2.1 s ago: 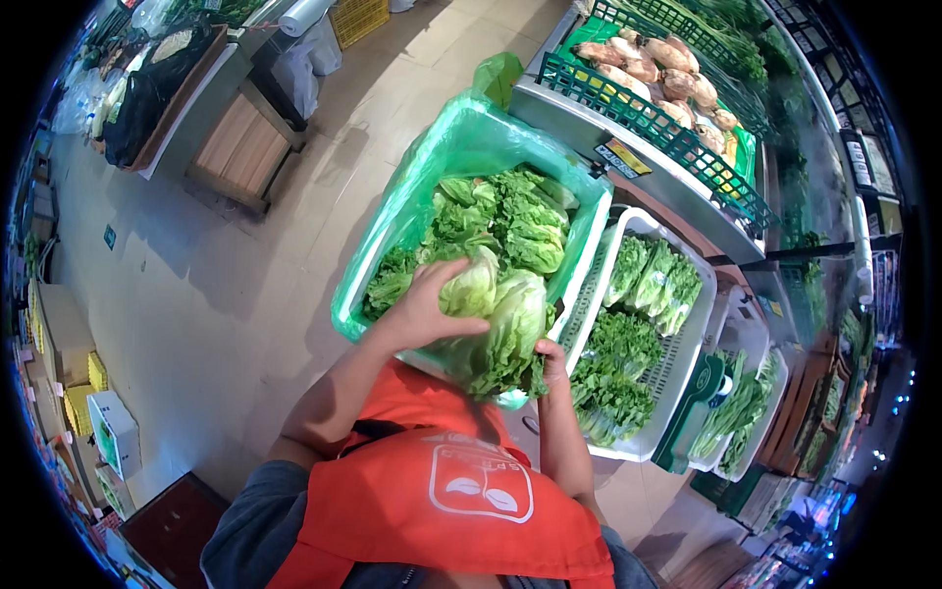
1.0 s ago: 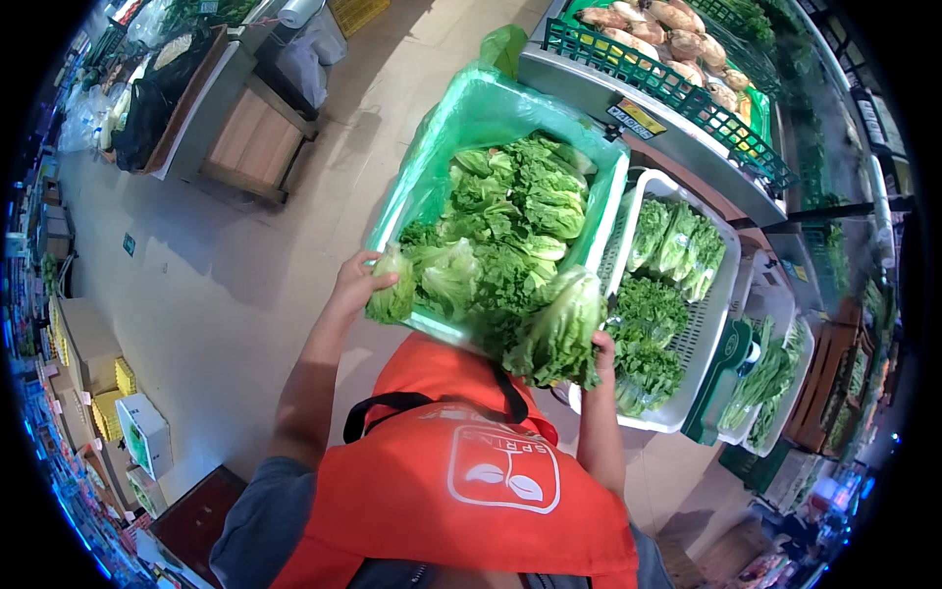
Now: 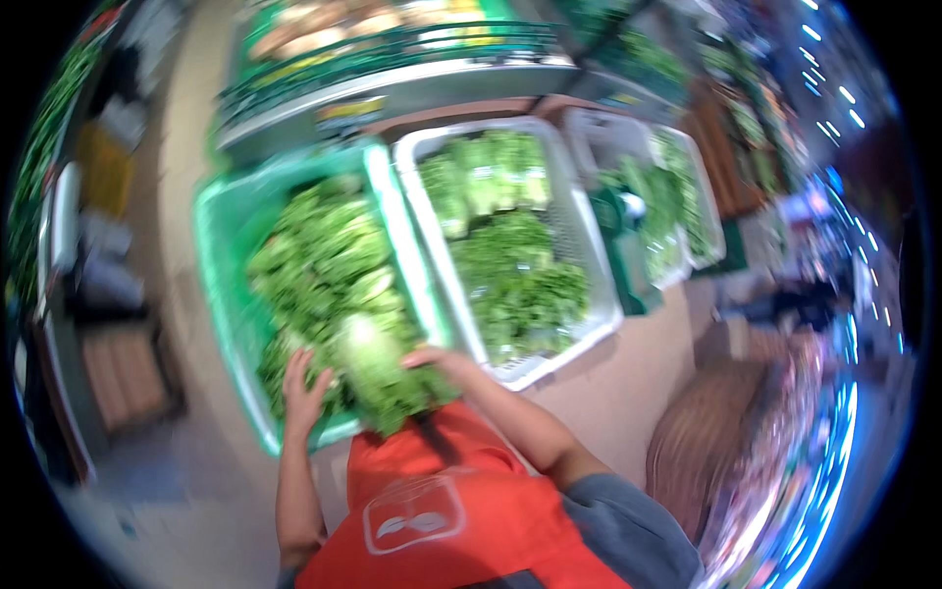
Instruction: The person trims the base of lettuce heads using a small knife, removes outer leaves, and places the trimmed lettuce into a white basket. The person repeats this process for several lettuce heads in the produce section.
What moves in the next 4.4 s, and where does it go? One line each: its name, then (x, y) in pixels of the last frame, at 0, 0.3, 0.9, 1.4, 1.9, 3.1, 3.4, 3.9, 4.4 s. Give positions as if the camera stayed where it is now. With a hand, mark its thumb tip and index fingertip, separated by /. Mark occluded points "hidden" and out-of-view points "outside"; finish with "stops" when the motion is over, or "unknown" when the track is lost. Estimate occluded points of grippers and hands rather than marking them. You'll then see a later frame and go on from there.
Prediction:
large lettuce head: (380, 371) (326, 396) (325, 439) (341, 403) (462, 367) (507, 365) (430, 404) (364, 401) (375, 329)
yellow and black knife: hidden (351, 371) (375, 298) (361, 294) (361, 294) (361, 294) (361, 294) (375, 296) (396, 286)
left hand: (326, 376)/(310, 353) (285, 392)/(311, 366) (294, 452)/(306, 426) (334, 415)/(327, 384) (451, 395)/(443, 336) (502, 377)/(482, 346) (422, 425)/(404, 389) (354, 420)/(344, 386) (373, 304)/(347, 292)
right hand: (404, 362)/(394, 363) (341, 402)/(331, 365) (356, 296)/(369, 270) (349, 396)/(349, 363) (550, 323)/(549, 303) (539, 348)/(512, 321) (379, 273)/(379, 280) (379, 273)/(382, 278) (391, 290)/(384, 269)

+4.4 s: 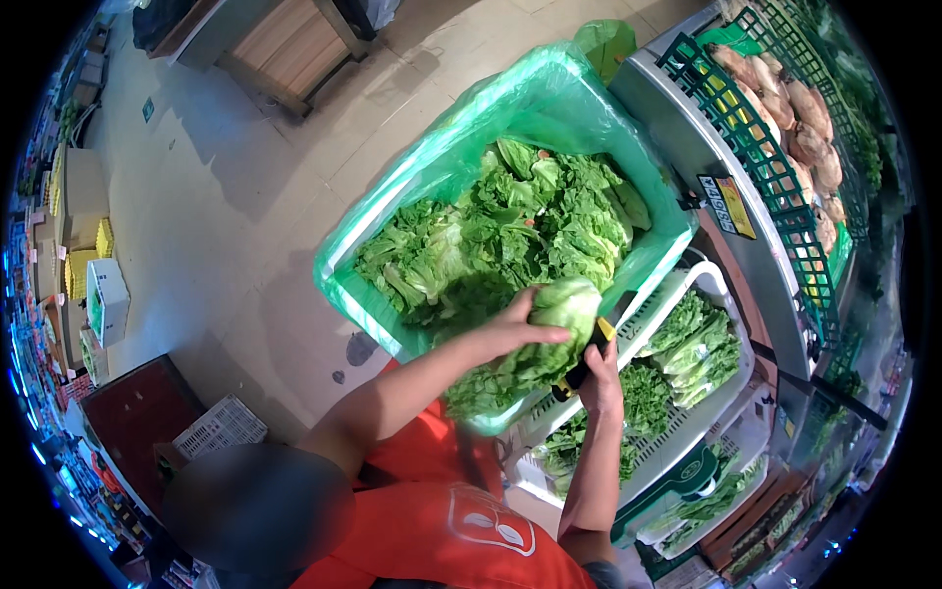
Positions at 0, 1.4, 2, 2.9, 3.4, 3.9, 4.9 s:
large lettuce head: (533, 342) hidden (521, 365) (505, 350) (525, 334) (557, 299) (577, 309)
slender lettuce head: hidden hidden hidden (513, 161) (519, 171) (473, 199) (439, 300)
yellow and black knife: (592, 350) hidden (578, 354) (550, 354) (584, 346) (590, 321) (485, 299)
left hand: (568, 338)/(552, 286) (373, 274)/(401, 266) (447, 201)/(456, 184) (509, 128)/(507, 134) (519, 161)/(495, 144) (472, 151)/(475, 139) (456, 317)/(444, 268)

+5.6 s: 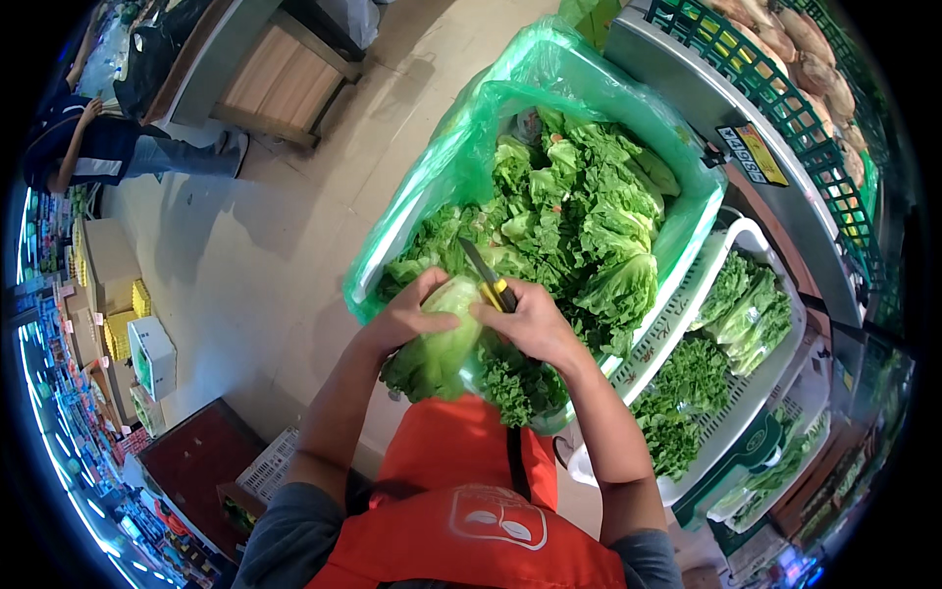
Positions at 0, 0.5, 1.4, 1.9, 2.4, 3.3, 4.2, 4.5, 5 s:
large lettuce head: (618, 292) (618, 292) (618, 292) (618, 292) (618, 292) (618, 292) (618, 292) (619, 281) (603, 308)
slender lettuce head: (440, 336) (415, 329) (408, 329) (424, 325) (449, 334) (517, 363) (502, 345) (572, 277) (549, 311)
yellow and black knife: (493, 283) (503, 227) (520, 255) (486, 256) (502, 251) (552, 301) (653, 313) (640, 297) (631, 338)
left hand: (459, 321)/(457, 291) (406, 276)/(425, 271) (392, 288)/(440, 283) (417, 271)/(457, 282) (437, 281)/(469, 275) (484, 317)/(493, 310) (516, 326)/(522, 304) (603, 245)/(600, 239) (562, 290)/(578, 300)
right hand: (476, 312)/(488, 313) (479, 248)/(501, 243) (507, 271)/(509, 268) (459, 270)/(473, 239) (472, 260)/(475, 261) (527, 313)/(517, 289) (629, 293)/(629, 299) (617, 292)/(639, 297) (596, 337)/(622, 302)

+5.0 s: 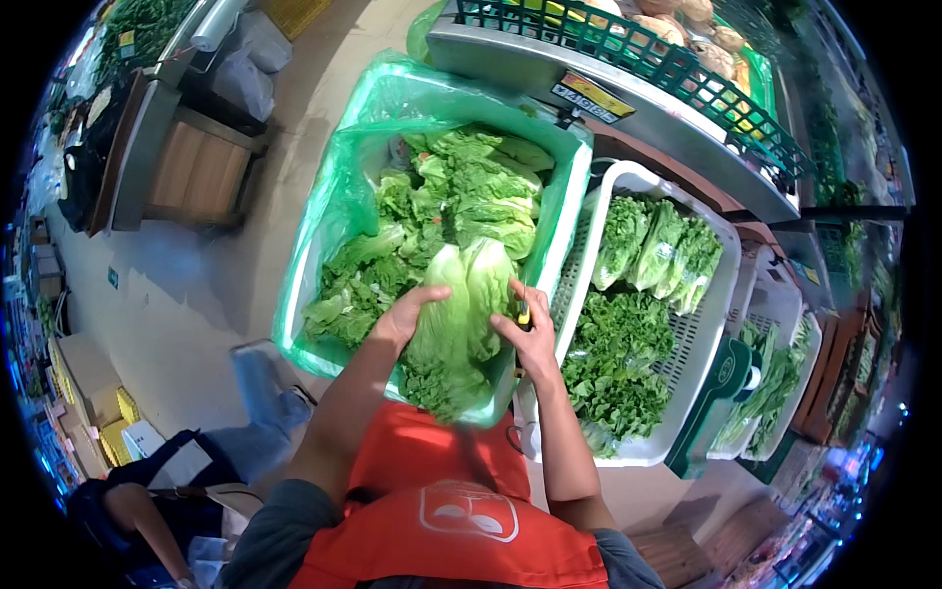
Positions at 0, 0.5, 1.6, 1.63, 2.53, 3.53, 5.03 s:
large lettuce head: (490, 294) (422, 345) (430, 333) (432, 335) (524, 460) (627, 532) (442, 376)
slender lettuce head: (442, 312) (368, 352) (373, 320) (375, 320) (495, 434) hidden (412, 381)
yellow and black knife: (523, 314) (506, 284) (493, 262) stops
left hand: (443, 290)/(470, 295) (355, 355)/(385, 322) (386, 312)/(420, 298) (389, 314)/(422, 299) (501, 511)/(509, 403) (594, 542)/(658, 524) (414, 339)/(442, 320)
right hand: (492, 323)/(511, 284) (480, 278)/(504, 270) (442, 347)/(473, 280) (443, 352)/(476, 284) (553, 457)/(515, 404) (627, 492)/(611, 478) (443, 342)/(448, 304)

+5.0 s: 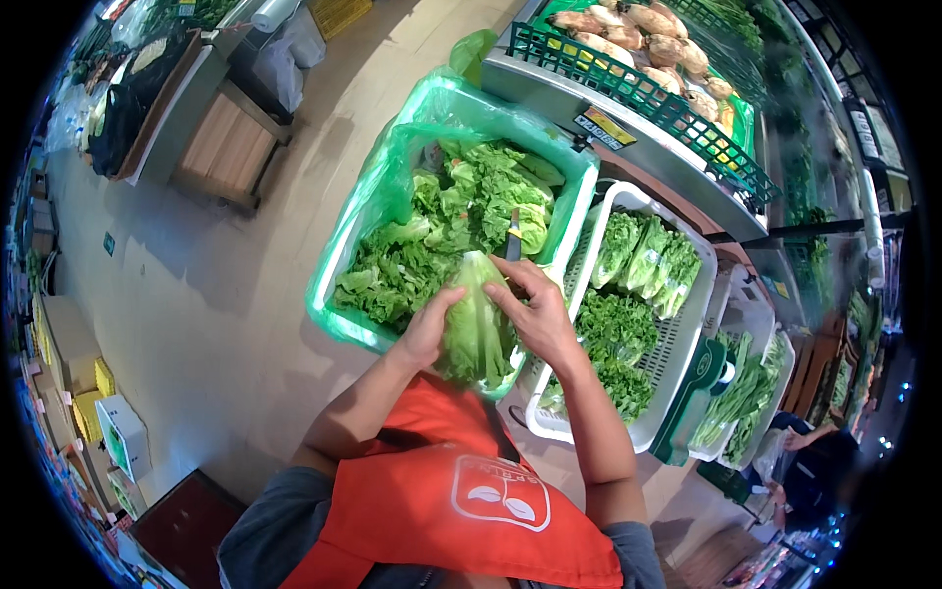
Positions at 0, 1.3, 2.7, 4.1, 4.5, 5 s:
large lettuce head: (483, 321) (566, 358) (597, 534) (673, 421) (658, 476) (678, 437)
slender lettuce head: (455, 327) (537, 339) hidden hidden hidden hidden
left hand: (459, 292)/(481, 282) (544, 338)/(529, 301) (579, 528)/(616, 530) (653, 443)/(682, 391) (634, 502)/(652, 464) (664, 473)/(661, 447)
right hand: (491, 288)/(495, 261) (569, 357)/(597, 313) (620, 507)/(612, 495) (679, 402)/(659, 388) (669, 459)/(652, 454) (676, 458)/(672, 438)

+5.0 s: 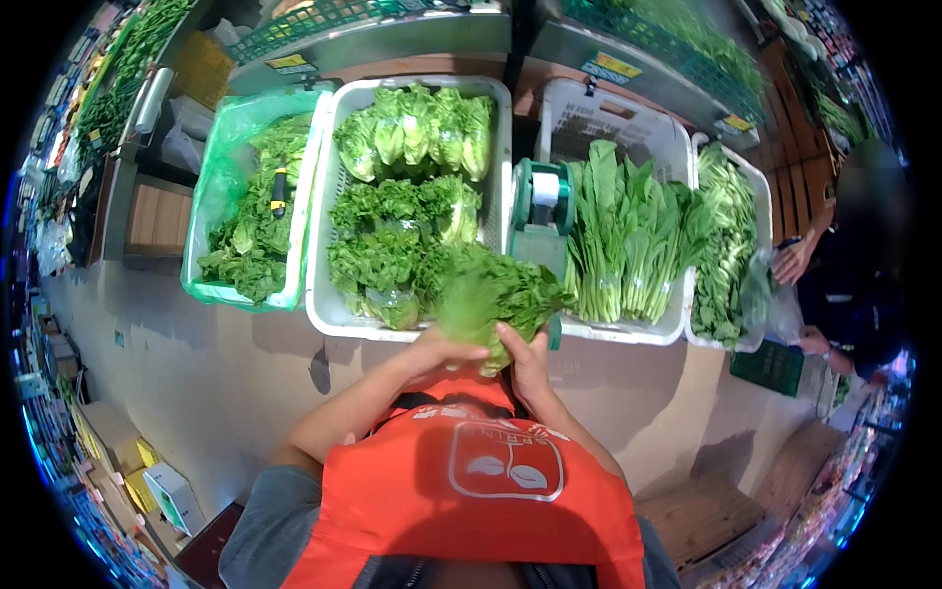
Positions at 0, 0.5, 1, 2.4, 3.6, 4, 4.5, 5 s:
large lettuce head: (503, 302) (491, 296) (477, 309) (527, 424) (534, 469) (519, 470) (511, 469) (511, 475)
clear wrapping film strip: hidden hidden hidden (521, 434) (535, 461) (519, 429) stops
left hand: (481, 356)/(488, 323) (478, 347)/(482, 324) (437, 340)/(469, 325) (491, 434)/(520, 396) (519, 486)/(539, 451) (508, 476)/(525, 445) (502, 470)/(514, 447) (508, 477)/(512, 453)
right hand: (501, 332)/(514, 309) (488, 331)/(517, 297) (560, 316)/(552, 297) (530, 391)/(533, 388) (539, 423)/(533, 419) (525, 331)/(521, 329) (520, 333)/(517, 330) (517, 337)/(517, 329)

